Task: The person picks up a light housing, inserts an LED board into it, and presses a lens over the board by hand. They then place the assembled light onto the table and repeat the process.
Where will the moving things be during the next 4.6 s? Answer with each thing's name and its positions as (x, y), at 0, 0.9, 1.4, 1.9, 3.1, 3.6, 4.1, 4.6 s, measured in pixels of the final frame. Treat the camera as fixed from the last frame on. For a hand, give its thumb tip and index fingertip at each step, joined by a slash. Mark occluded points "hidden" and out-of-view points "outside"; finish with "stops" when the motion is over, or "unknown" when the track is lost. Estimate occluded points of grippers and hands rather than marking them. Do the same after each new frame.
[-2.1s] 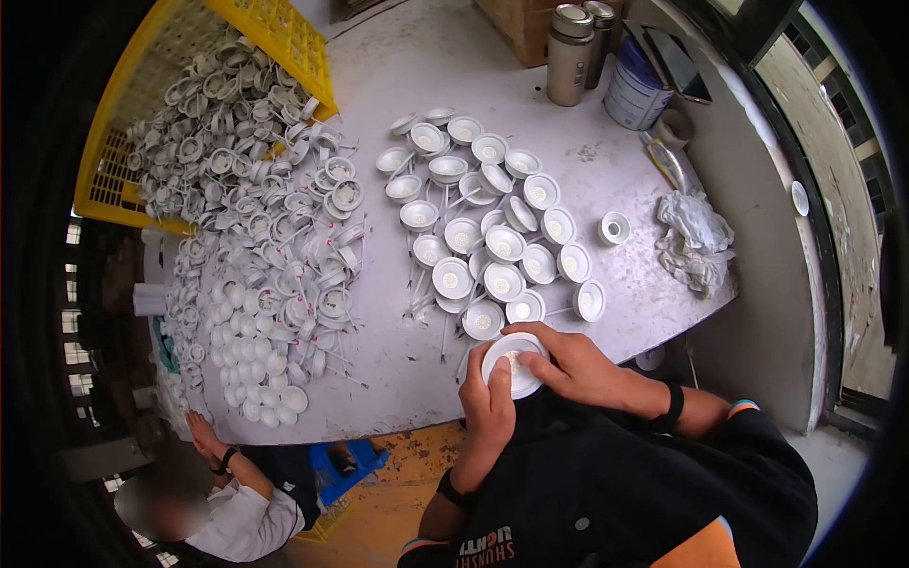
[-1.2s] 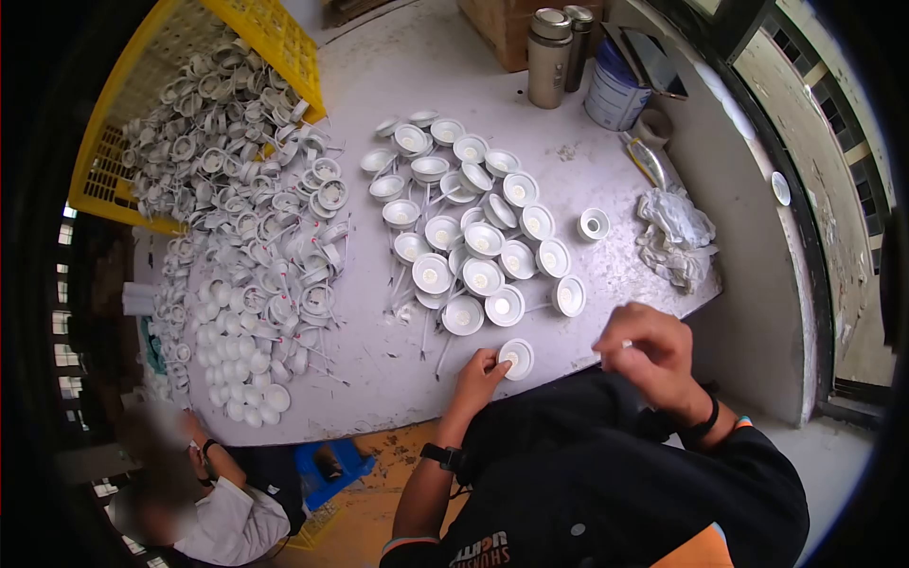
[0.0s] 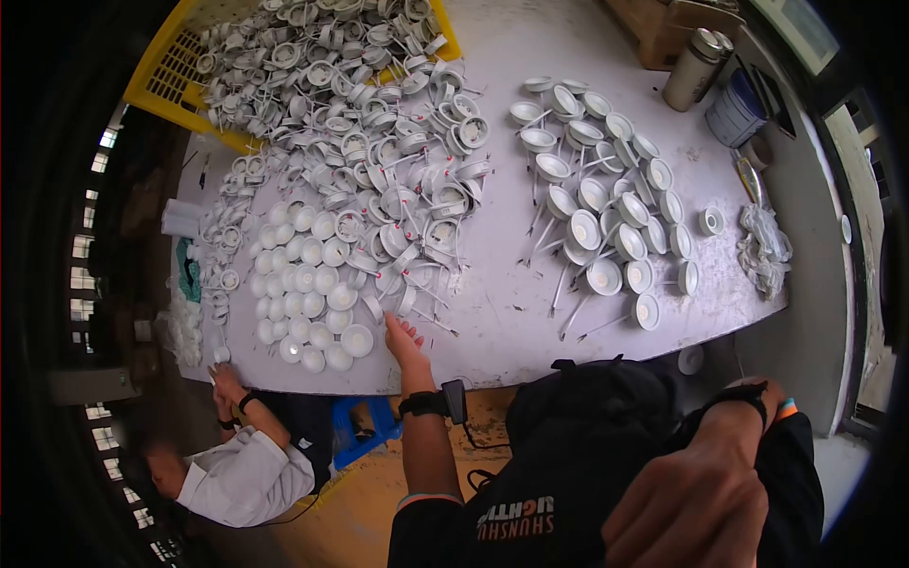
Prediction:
white round LED light housing: (408, 300) (416, 327) (559, 343) (606, 324) (658, 290) (659, 289) (671, 308) (676, 316)
white reflector lens cup: (712, 220) (712, 220) (712, 220) (712, 220) (715, 221) (704, 282) (666, 304) (669, 317)
left hand: (384, 313)/(396, 318) (420, 331)/(424, 328) (531, 348)/(526, 325) (580, 346)/(582, 334) (631, 305)/(634, 311) (639, 305)/(639, 310) (645, 330)/(636, 312) (650, 329)/(644, 321)
right hand: outside (523, 345)/(507, 322) (566, 328)/(547, 309) (591, 340)/(578, 312) (710, 237)/(720, 209) (704, 313)/(708, 254) (681, 330)/(676, 266) (676, 307)/(662, 282)

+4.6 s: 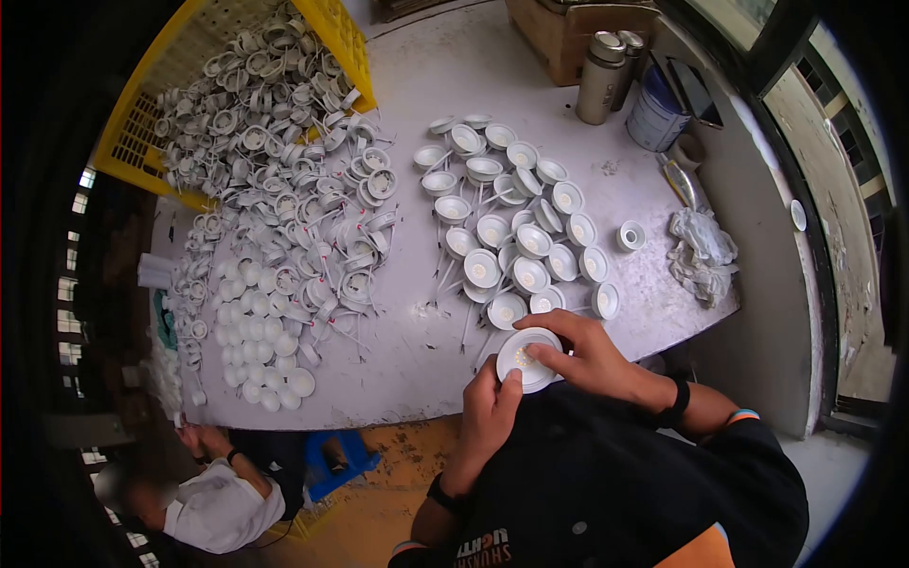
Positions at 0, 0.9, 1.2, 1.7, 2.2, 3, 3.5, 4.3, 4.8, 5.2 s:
white round LED light housing: (530, 359) (512, 355) (492, 356) (521, 343) stops
white reflector lens cup: (530, 358) (512, 353) (492, 355) (521, 342) stops
white round LED light housing: hidden hidden hidden hidden hidden hidden (312, 322) (517, 330) stops
left hand: (514, 370)/(516, 360) (502, 360)/(499, 354) (486, 361)/(485, 361) (513, 348)/(508, 344) (342, 342)/(346, 339) (320, 301)/(334, 320) (321, 329)/(327, 330) (503, 342)/(507, 344) (502, 345)/(501, 350) (504, 345)/(508, 345)
right hand: (534, 349)/(520, 324) (521, 356)/(504, 323) (550, 337)/(535, 306) (660, 563)/outside (510, 560)/outside (476, 374)/(464, 359) (470, 367)/(463, 361) (559, 327)/(544, 320) (628, 254)/(641, 222) (628, 249)/(640, 223)

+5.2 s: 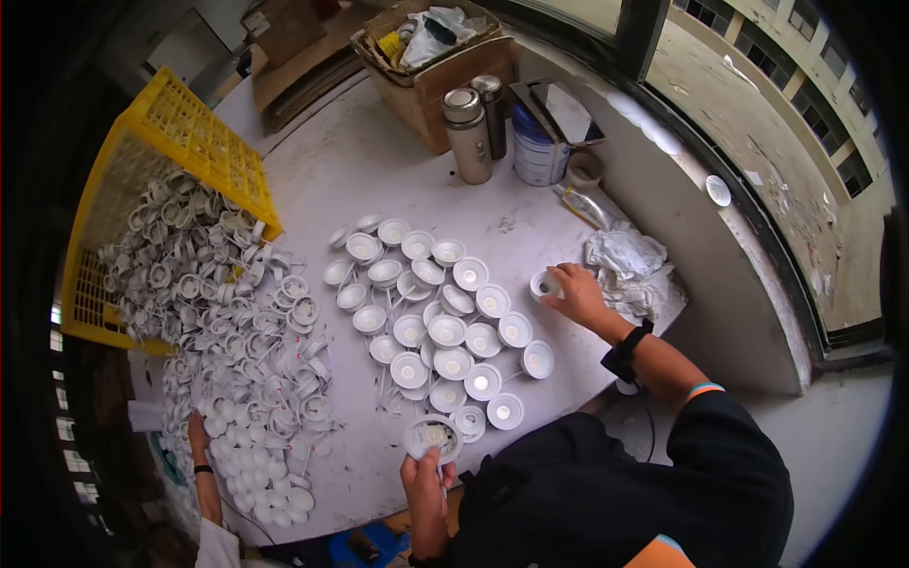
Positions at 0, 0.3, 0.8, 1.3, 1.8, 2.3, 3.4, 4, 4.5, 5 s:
white round LED light housing: (469, 423) (469, 423) (469, 423) (469, 423) (469, 423) (469, 423) (465, 424) (420, 483) (410, 511) (388, 510)
white reflector lens cup: (469, 423) (469, 423) (469, 423) (469, 423) (469, 423) (469, 423) (464, 423) (419, 483) (410, 512) (388, 510)
white round LED light housing: (432, 439) (431, 432) (427, 450) (443, 458) (457, 453) (438, 411) (430, 407) stops
white reflector lens cup: (544, 285) (535, 287) (438, 440) (451, 450) (462, 447) (440, 408) (430, 407) stops
left hand: (432, 447)/(438, 443) (422, 442)/(441, 441) (428, 450)/(449, 438) (448, 456)/(451, 447) (461, 455)/(462, 452) (439, 415)/(434, 409) (467, 424)/(458, 430) (431, 476)/(438, 466) (428, 494)/(430, 479) (418, 484)/(418, 472)
right hand: (545, 301)/(550, 270) (540, 298)/(542, 277) (464, 458)/(426, 416) (460, 444)/(446, 420) (470, 438)/(458, 422) (500, 390)/(493, 381) (492, 423)/(485, 417) (446, 469)/(459, 462) (435, 483)/(430, 464) (425, 478)/(418, 459)

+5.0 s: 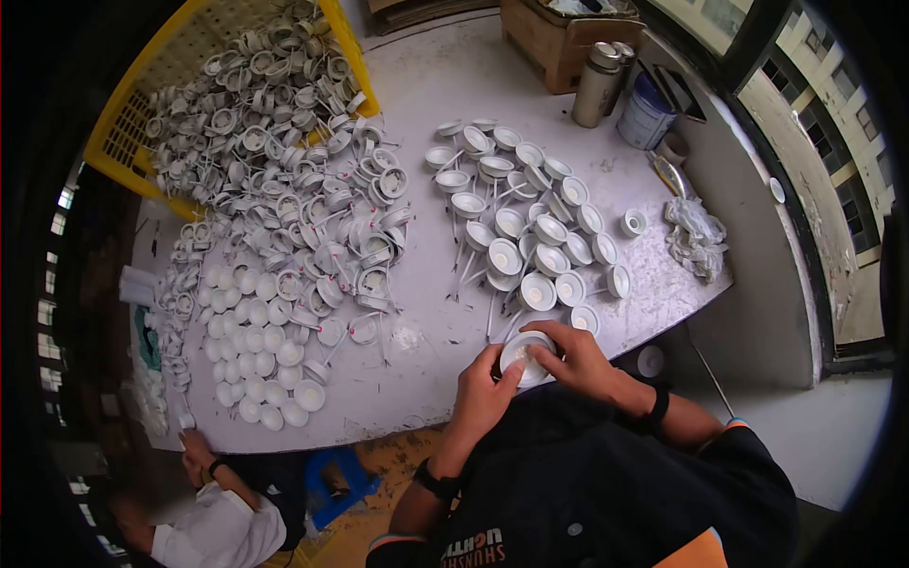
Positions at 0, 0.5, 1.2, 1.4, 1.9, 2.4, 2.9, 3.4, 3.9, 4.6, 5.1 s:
white round LED light housing: (528, 359) (553, 355) (538, 316) stops
white reflector lens cup: (528, 359) (553, 355) (538, 316) stops
white round LED light housing: (364, 329) (364, 329) (364, 329) (364, 329) (388, 369) (466, 363) (473, 336) (488, 346) (487, 342) (483, 342) (501, 324)
white reflector lens cup: (633, 223) (633, 223) (633, 223) (633, 223) (633, 223) (633, 223) (633, 223) (633, 223) (633, 223) (637, 222) (613, 243)
left hand: (519, 363)/(513, 354) (538, 369)/(532, 363) (487, 339)/(479, 329) (369, 338)/(361, 334) (373, 368)/(371, 372) (421, 364)/(417, 344) (469, 367)/(463, 357) (485, 352)/(489, 344) (483, 349)/(487, 346) (485, 350)/(490, 345) (478, 329)/(495, 330)
right hand: (535, 352)/(528, 330) (555, 353)/(553, 343) (560, 350)/(553, 339) (544, 351)/(535, 336) (494, 350)/(480, 335) (464, 358)/(460, 358) (471, 355)/(468, 348) (482, 361)/(483, 349) (635, 230)/(645, 202) (631, 234)/(641, 210) (594, 261)/(595, 219)

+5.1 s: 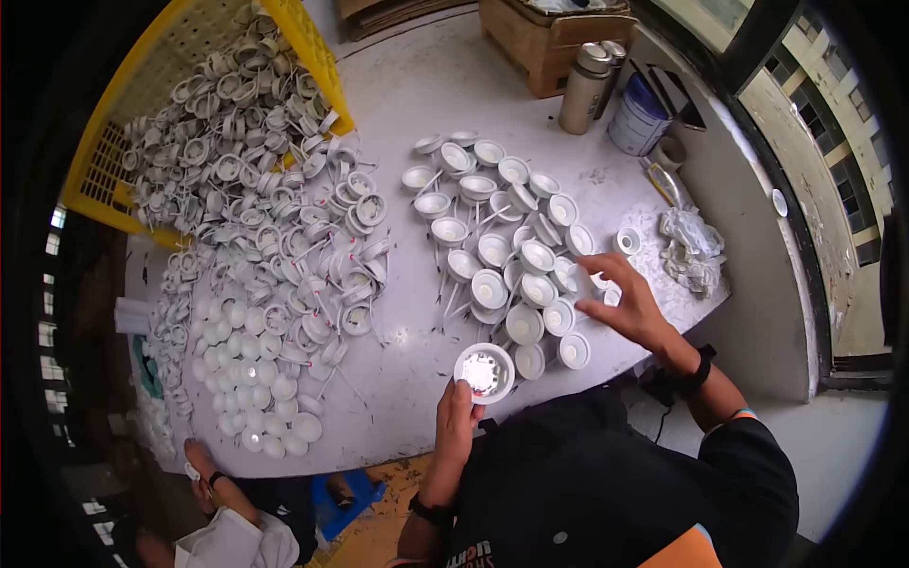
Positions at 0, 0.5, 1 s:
white round LED light housing: (483, 373) (498, 391) (509, 391)
white reflector lens cup: (601, 291) (499, 388) (509, 390)
left hand: (459, 382)/(478, 376) (469, 396)/(490, 379) (497, 403)/(496, 389)
right hand: (580, 309)/(581, 262) (511, 413)/(496, 354) (516, 387)/(501, 358)

